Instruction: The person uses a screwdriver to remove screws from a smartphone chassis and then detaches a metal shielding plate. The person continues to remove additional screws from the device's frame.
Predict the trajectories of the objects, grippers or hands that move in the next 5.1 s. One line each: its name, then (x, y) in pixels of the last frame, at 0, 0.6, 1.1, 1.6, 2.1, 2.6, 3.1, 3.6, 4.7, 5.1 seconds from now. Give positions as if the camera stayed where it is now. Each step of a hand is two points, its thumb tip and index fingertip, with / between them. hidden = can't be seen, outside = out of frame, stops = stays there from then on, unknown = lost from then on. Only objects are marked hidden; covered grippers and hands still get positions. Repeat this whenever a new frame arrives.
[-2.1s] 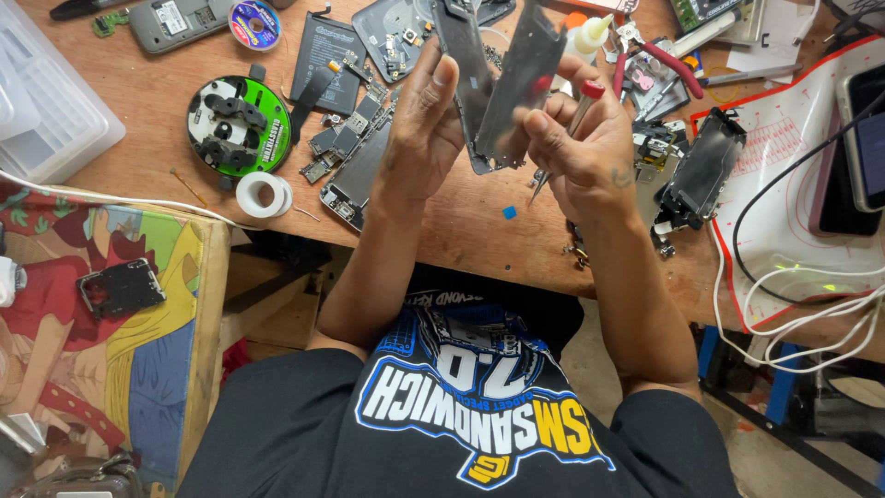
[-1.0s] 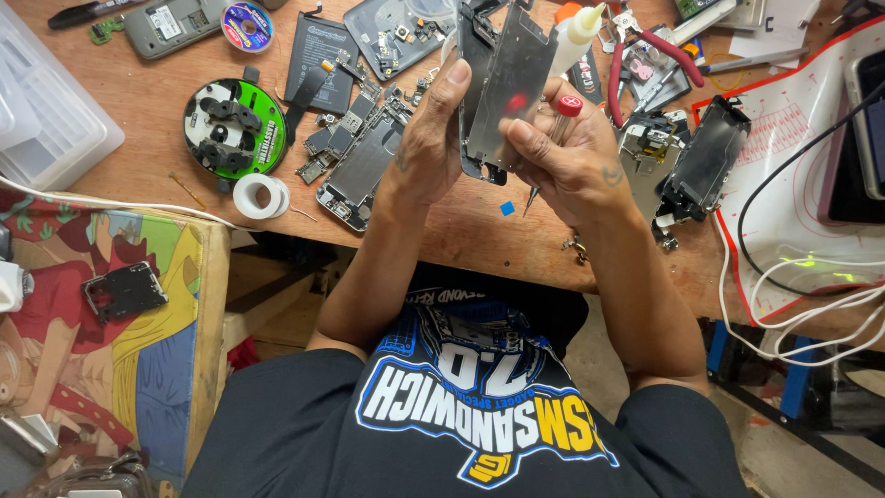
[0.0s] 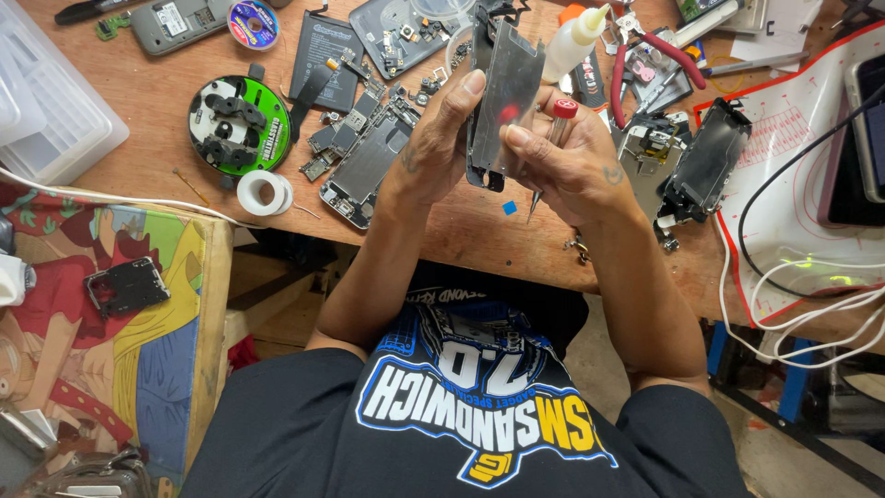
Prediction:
black phone display assembly: (483, 97) (480, 85) (487, 91) (493, 94) (493, 97) (482, 84) (488, 90) (492, 90) (466, 80) (468, 81)
silver metal shield plate: (507, 97) (545, 103) (543, 99) (544, 99) (545, 102) (548, 106) (547, 99) (547, 101) (539, 91) (541, 97)
left hand: (473, 79)/(526, 66) (459, 61)/(500, 44) (469, 73)/(508, 84) (474, 82)/(515, 74) (477, 80)/(516, 82) (460, 59)/(502, 79) (468, 64)/(507, 85) (475, 74)/(508, 91) (449, 69)/(489, 38) (451, 74)/(490, 52)
right hand: (514, 129)/(504, 109) (502, 168)/(502, 152) (499, 162)/(510, 158) (503, 162)/(508, 152) (504, 167)/(507, 157) (498, 158)/(511, 137) (504, 160)/(502, 147) (500, 161)/(498, 145) (488, 156)/(501, 151) (483, 156)/(497, 155)

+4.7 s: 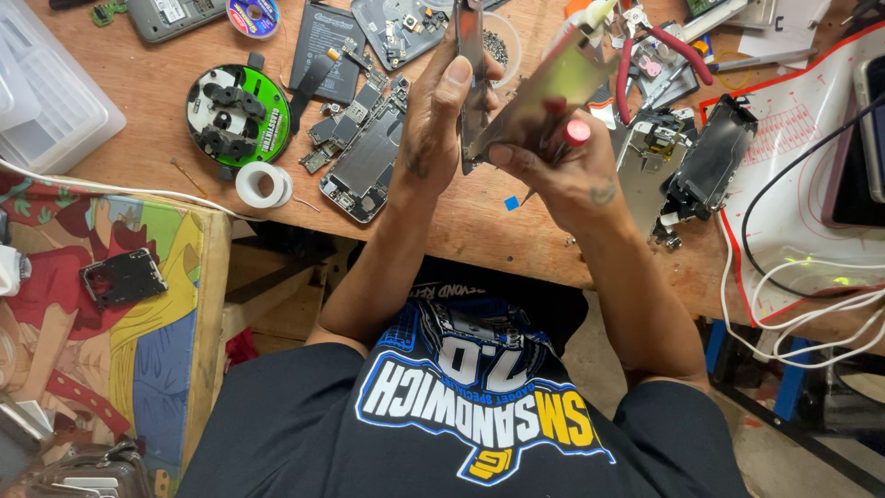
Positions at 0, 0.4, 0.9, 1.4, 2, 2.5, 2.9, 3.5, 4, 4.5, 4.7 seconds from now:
black phone display assembly: (472, 80) (473, 81) (485, 83) (457, 79) (463, 101) (441, 79) (418, 92) (284, 105) (389, 139) (495, 171) (504, 177)
silver metal shield plate: (545, 91) (547, 98) (557, 81) (547, 76) (526, 127) (461, 125) (490, 88) (422, 173) (511, 182) (636, 186) (640, 188)
silver screwdriver with red cap: (560, 152) (560, 155) (572, 149) (570, 144) (564, 148) (524, 166) (538, 164) (502, 165) (590, 176) (677, 220) (679, 220)
left hand: (455, 69)/(494, 38) (457, 74)/(496, 52) (454, 69)/(511, 77) (431, 66)/(482, 69) (452, 108)/(486, 80) (422, 88)/(461, 76) (386, 77)/(440, 66) (258, 102)/(312, 77) (368, 132)/(409, 110) (473, 158)/(518, 151) (486, 171)/(527, 160)
right hand: (492, 156)/(506, 152) (487, 156)/(501, 155) (509, 144)/(517, 137) (524, 121)/(523, 122) (525, 120)/(534, 102) (484, 164)/(497, 98) (497, 132)/(515, 119) (467, 159)/(473, 152) (556, 165)/(558, 147) (663, 199)/(675, 195) (655, 203)/(671, 203)

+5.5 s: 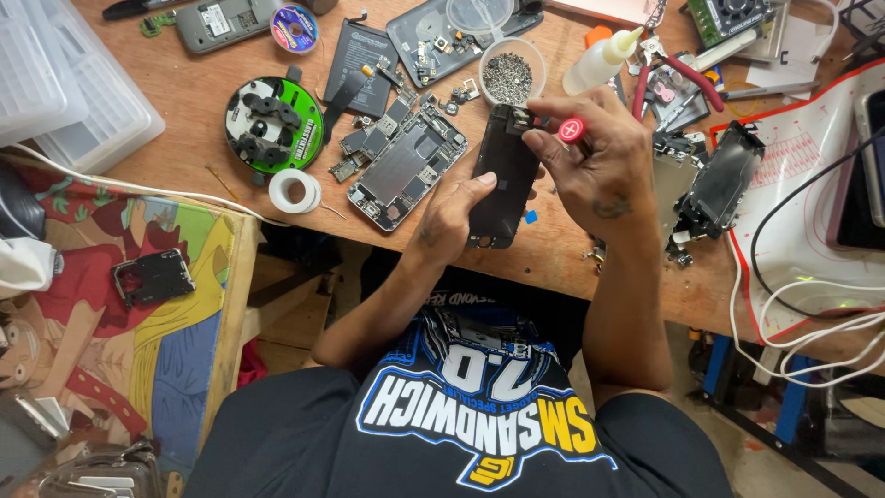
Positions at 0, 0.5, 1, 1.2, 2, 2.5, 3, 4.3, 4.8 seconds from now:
black phone display assembly: (503, 176) (505, 185) (498, 201) (494, 203) (499, 202) (493, 203) (490, 204) (494, 187) (488, 190)
silver screwdriver with red cap: (570, 133) (582, 131) (577, 131) (577, 131) (563, 144) (563, 141) (565, 150) (605, 130) (601, 132)
left hand: (489, 175)/(522, 142) (486, 183)/(528, 141) (491, 193)/(506, 107) (485, 184)/(501, 112) (497, 198)/(512, 117) (488, 194)/(511, 113) (484, 199)/(508, 116) (494, 140)/(503, 163) (483, 132)/(488, 167)
right hand: (526, 134)/(534, 99) (540, 121)/(536, 110) (536, 127)/(530, 127) (531, 134)/(529, 128) (525, 132)/(533, 128) (525, 129)/(534, 132) (522, 133)/(532, 128) (583, 131)/(657, 91) (581, 132)/(654, 88)

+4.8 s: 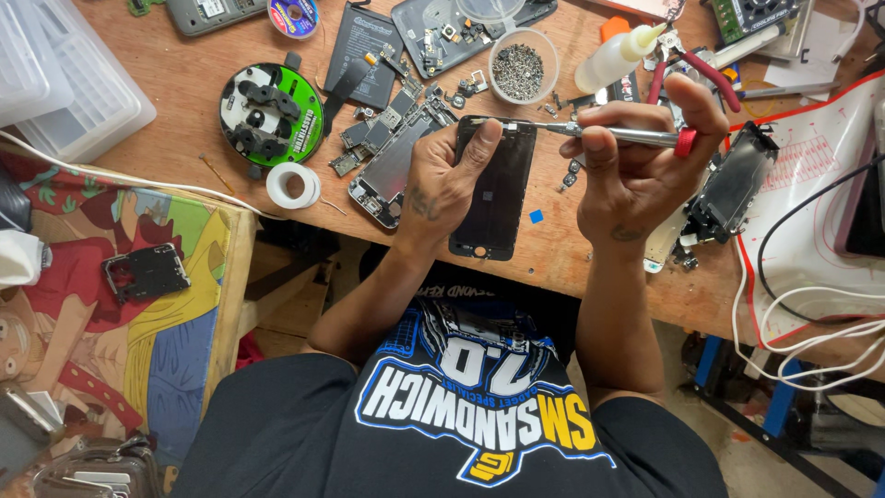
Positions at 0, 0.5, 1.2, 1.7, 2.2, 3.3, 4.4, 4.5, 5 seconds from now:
black phone display assembly: (495, 190) (492, 192) (497, 198) (502, 200) (502, 165) (510, 169) (518, 175) (520, 179) (512, 170)
silver screwdriver with red cap: (615, 134) (612, 133) (611, 133) (670, 127) (560, 149) (566, 138) stops
left hand: (492, 129)/(495, 166) (493, 137)/(493, 161) (502, 149)/(510, 142) (499, 153)/(498, 125) (496, 122)/(482, 90) (502, 126)/(494, 80) (500, 120)/(496, 96) (500, 123)/(495, 100) (498, 100)/(491, 92)
right hand: (595, 133)/(674, 91) (592, 133)/(665, 89) (592, 131)/(655, 85) (689, 120)/(741, 71) (510, 156)/(517, 132) (525, 148)/(523, 129) (533, 152)/(525, 129) (534, 155)/(526, 132) (525, 152)/(524, 129)

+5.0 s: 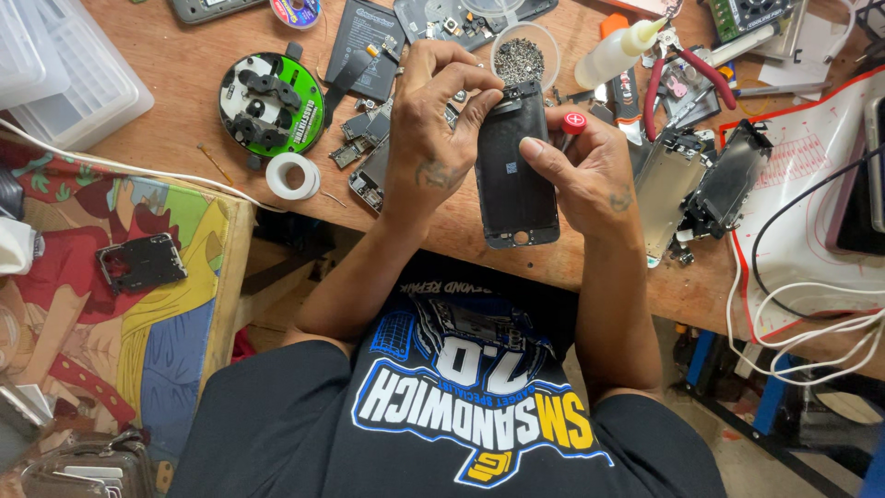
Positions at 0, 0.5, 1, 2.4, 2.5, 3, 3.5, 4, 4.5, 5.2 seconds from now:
black phone display assembly: (514, 165) (518, 168) (513, 160) (505, 192) (505, 192) (512, 188) (508, 184) (505, 192) (505, 203) (504, 200)
silver screwdriver with red cap: (571, 127) (571, 126) (570, 126) (604, 144) (601, 143) (582, 147) (582, 142) (603, 135) (596, 131) (645, 156)
left hand: (501, 92)/(494, 84) (496, 85)/(489, 85) (501, 88)/(483, 36) (500, 125)/(504, 110) (502, 124)/(505, 108) (505, 125)/(503, 107) (495, 116)/(501, 103) (500, 128)/(508, 112) (503, 132)/(515, 117) (497, 122)/(509, 123)
right hand: (527, 146)/(526, 122) (531, 140)/(528, 124) (530, 139)/(527, 114) (619, 144)/(658, 129) (616, 143)/(655, 128) (570, 151)/(618, 137) (583, 146)/(626, 148) (604, 128)/(642, 122) (616, 128)/(639, 115) (650, 177)/(733, 131)

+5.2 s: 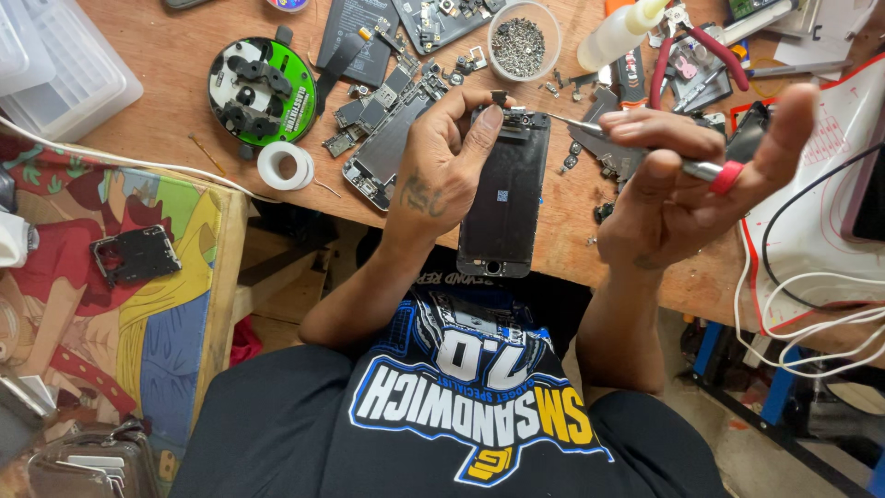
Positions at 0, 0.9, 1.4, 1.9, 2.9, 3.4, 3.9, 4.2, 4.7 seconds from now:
black phone display assembly: (503, 194) (497, 179) (500, 186) (515, 193) (478, 183) (403, 195) (546, 185) (535, 186) (549, 210)
silver screwdriver with red cap: (650, 149) (667, 152) (553, 154) (559, 166) (559, 166) (549, 156) (557, 189) (562, 207) (562, 207)
left hand: (496, 113)/(508, 113) (490, 98)/(503, 100) (497, 108)/(507, 107) (514, 128)/(525, 119) (441, 109)/(445, 86) (351, 112)/(357, 107) (558, 103)/(563, 96) (544, 108)/(548, 100) (549, 134)/(552, 127)
right hand: (655, 171)/(745, 122) (658, 147)/(700, 132) (549, 169)/(562, 170) (605, 183)/(604, 172) (664, 162)/(672, 148) (563, 176)/(568, 160) (574, 162)/(579, 147) (592, 153)/(597, 137) (598, 170)/(607, 155)

